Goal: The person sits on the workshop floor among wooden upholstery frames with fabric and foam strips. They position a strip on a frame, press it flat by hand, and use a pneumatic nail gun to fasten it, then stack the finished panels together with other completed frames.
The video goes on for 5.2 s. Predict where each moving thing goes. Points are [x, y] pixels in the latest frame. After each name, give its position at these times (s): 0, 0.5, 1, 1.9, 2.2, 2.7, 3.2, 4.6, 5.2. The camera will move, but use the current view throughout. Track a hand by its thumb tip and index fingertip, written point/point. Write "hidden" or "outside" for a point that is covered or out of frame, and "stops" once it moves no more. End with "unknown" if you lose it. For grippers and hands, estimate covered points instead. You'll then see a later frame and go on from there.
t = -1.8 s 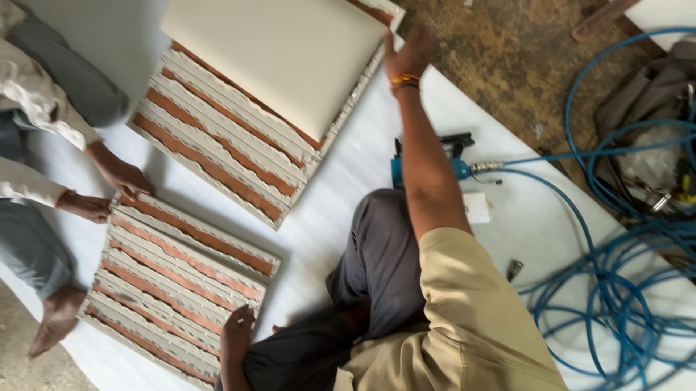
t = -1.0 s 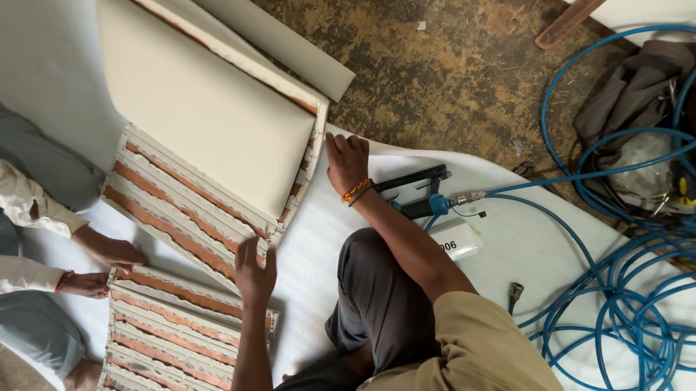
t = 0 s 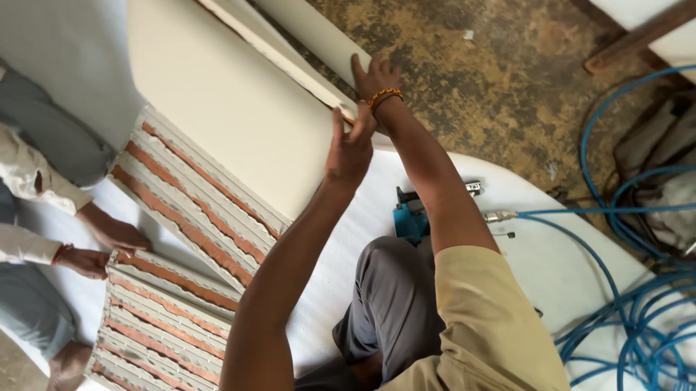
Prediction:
cream upholstered wooden strip: [321, 35] [405, 8] [386, 63] outside outside outside outside outside outside
cream upholstered wooden strip: [185, 282] [185, 282] [185, 282] [185, 282] [185, 282] [185, 282] [185, 282] [223, 286] [245, 294]
cream upholstered wooden strip: [272, 52] [287, 47] [286, 57] stops
left hand: [360, 139]/[359, 120] [366, 131]/[362, 116] [362, 203]/[353, 177] [244, 370]/[227, 361] outside outside outside [292, 324]/[237, 304] [295, 325]/[245, 302]
right hand: [353, 79]/[345, 40] [448, 16]/[418, 16] [490, 170]/[436, 161] [322, 386]/[301, 361] [319, 386]/[312, 374] [335, 383]/[326, 367] [313, 380]/[303, 364] [275, 297]/[277, 286] [276, 297]/[278, 284]

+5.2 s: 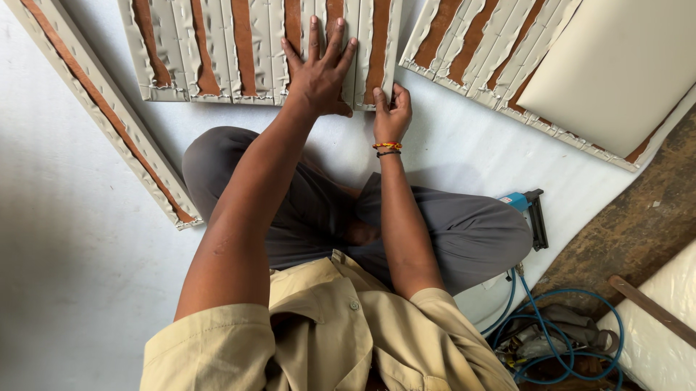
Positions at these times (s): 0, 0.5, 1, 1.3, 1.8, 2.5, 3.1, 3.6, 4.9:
cream upholstered wooden strip: [381, 43] [378, 51] [380, 38] [378, 45] [379, 45] [384, 30] [385, 41] [386, 55] outside
blue pneumatic nail gun: [524, 212] [524, 212] [524, 212] [524, 212] [524, 212] [524, 212] [524, 212] outside [501, 87]
left hand: [348, 119]/[355, 39] [353, 121]/[357, 43] [346, 114]/[374, 58] [347, 119]/[380, 69] [347, 120]/[384, 73] [347, 116]/[378, 73] [353, 114]/[383, 72] [358, 116]/[389, 72] [362, 114]/[390, 74]
right hand: [377, 84]/[387, 79] [374, 89]/[385, 87] [380, 101]/[390, 98] [383, 104]/[395, 102] [384, 104]/[395, 102] [498, 155]/[506, 142] [484, 237]/[489, 243] [664, 291]/[680, 293] [472, 114]/[496, 103]

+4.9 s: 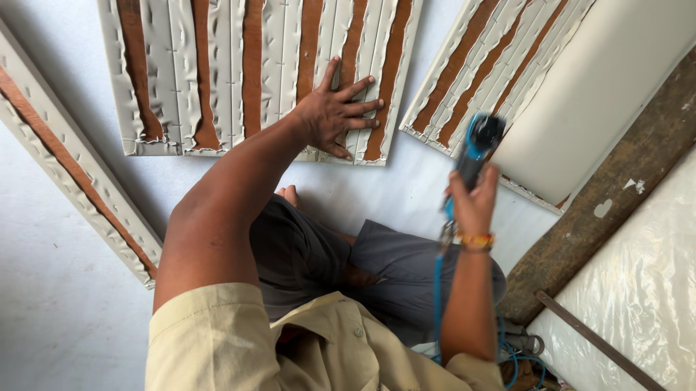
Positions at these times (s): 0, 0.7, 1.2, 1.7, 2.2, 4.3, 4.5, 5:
cream upholstered wooden strip: [391, 63] [389, 89] [393, 106] [403, 93] [402, 91] [408, 49] [408, 50] [409, 57]
blue pneumatic nail gun: [476, 152] [528, 113] [392, 202] [396, 191] [392, 193] outside outside outside
left hand: [348, 161]/[376, 125] [349, 163]/[378, 125] [352, 166]/[385, 126] [362, 172]/[392, 132] stops
right hand: [452, 172]/[472, 164] [503, 134]/[526, 124] [371, 219]/[371, 221] [375, 213]/[377, 204] [372, 213]/[370, 216] outside outside outside

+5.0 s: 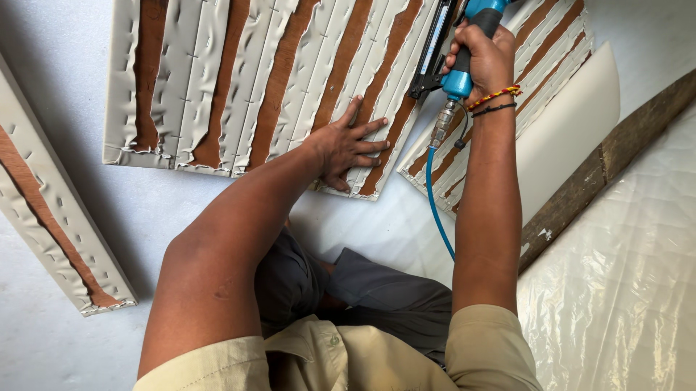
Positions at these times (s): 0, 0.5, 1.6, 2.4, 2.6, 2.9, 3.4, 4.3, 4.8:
cream upholstered wooden strip: [38, 201] [38, 201] [38, 201] [38, 201] [38, 201] [38, 201] [38, 201] [38, 201] [14, 178]
cream upholstered wooden strip: [409, 100] [403, 105] [397, 105] [407, 98] [408, 96] [415, 92] [414, 139] stops
blue pneumatic nail gun: [462, 33] [455, 34] [439, 84] [421, 127] [417, 131] [417, 128] [401, 183] [497, 248] [445, 248]
left hand: [345, 193]/[378, 164] [347, 194]/[379, 165] [349, 193]/[379, 165] [347, 189]/[369, 161] [348, 191]/[367, 163] [345, 189]/[367, 161] [356, 147]/[376, 121] [356, 148]/[377, 128] [64, 139]/outside
right hand: [462, 31]/[461, 29] [452, 31]/[452, 35] [424, 99]/[426, 94] [406, 144]/[407, 136] [403, 148]/[404, 140] [403, 147]/[404, 142] [385, 203]/[389, 191] [483, 272]/[499, 256] [426, 260]/[446, 256]

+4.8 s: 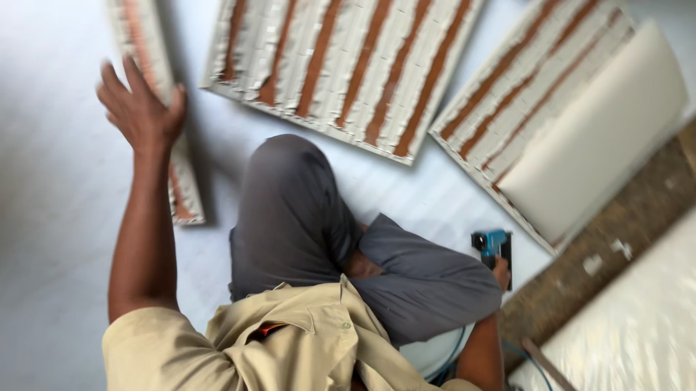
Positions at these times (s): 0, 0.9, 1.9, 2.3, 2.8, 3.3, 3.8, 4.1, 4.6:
cream upholstered wooden strip: [150, 81] [277, 93] [503, 93] [454, 73] [446, 57] [435, 49] [433, 49] [416, 81] [412, 93]
cream upholstered wooden strip: [437, 67] [437, 67] [462, 28] [417, 35] [476, 21] stops
panel of joined upholstered strips: [321, 60] [321, 60] outside outside outside stops
left hand: [179, 95]/[125, 58] [306, 127]/[227, 54] outside/[218, 2] outside/[168, 6] [358, 82]/[357, 43] [401, 78]/[407, 43] [403, 82]/[407, 42] [405, 88]/[411, 52] [403, 88]/[411, 56]
right hand: [471, 257]/[493, 254] [432, 246]/[441, 196] [446, 175]/[454, 160] [418, 157]/[429, 144] [418, 130]/[426, 117] [403, 123]/[415, 114] [392, 134]/[408, 139] [392, 144]/[401, 140] [394, 141]/[399, 139]

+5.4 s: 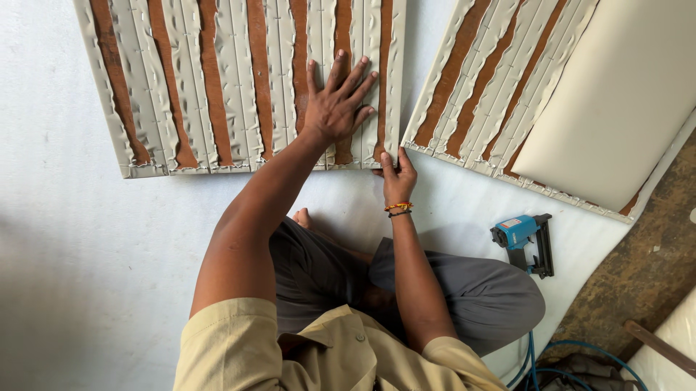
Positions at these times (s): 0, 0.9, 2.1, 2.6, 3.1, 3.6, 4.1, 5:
cream upholstered wooden strip: [385, 65] [385, 105] [387, 148] [395, 147] [402, 147] [418, 143] [423, 138] [422, 133]
blue pneumatic nail gun: [523, 240] [523, 240] [523, 240] [535, 243] [544, 221] [394, 194] [387, 191] [414, 199]
left hand: [374, 108]/[375, 72] [380, 151]/[404, 128] [393, 146]/[407, 126] [401, 141]/[417, 121] [411, 141]/[428, 122] [421, 145]/[437, 122] [423, 143]/[436, 123] [417, 140]/[435, 122]
right hand: [385, 153]/[391, 142] [385, 159]/[394, 147] [560, 239]/[577, 251] [520, 263]/[539, 257] [564, 264]/[558, 247] [393, 216]/[394, 216] [387, 215]/[387, 224] [420, 222]/[420, 210]

